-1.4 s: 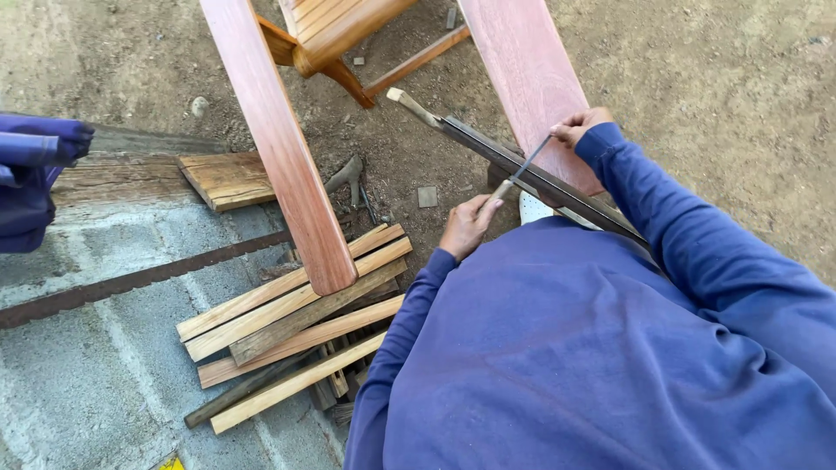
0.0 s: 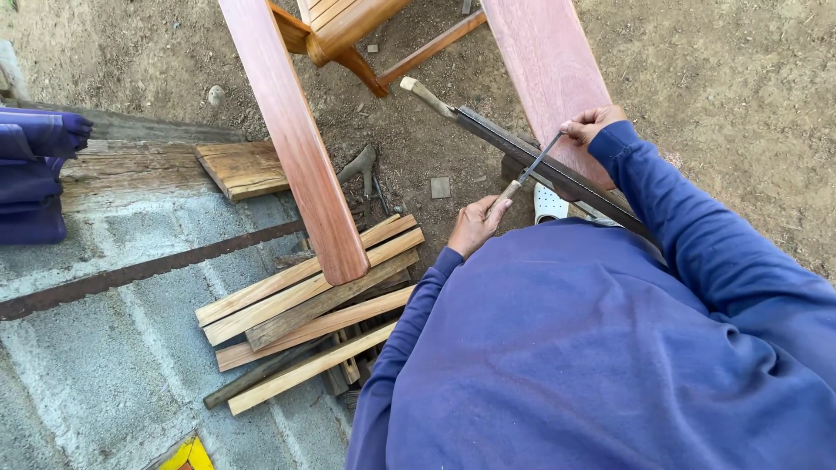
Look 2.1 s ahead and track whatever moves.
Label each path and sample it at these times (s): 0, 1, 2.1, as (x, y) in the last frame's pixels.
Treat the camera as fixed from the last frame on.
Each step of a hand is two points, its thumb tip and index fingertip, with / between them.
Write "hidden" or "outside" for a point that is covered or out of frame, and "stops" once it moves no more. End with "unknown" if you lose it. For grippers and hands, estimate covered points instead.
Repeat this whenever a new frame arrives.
metal file with wooden handle: (528, 172) (525, 164) (512, 180)
left hand: (508, 204)/(507, 199) (502, 189)/(514, 199) (483, 205)/(499, 224)
right hand: (560, 127)/(564, 130) (564, 113)/(570, 120) (545, 136)/(549, 142)

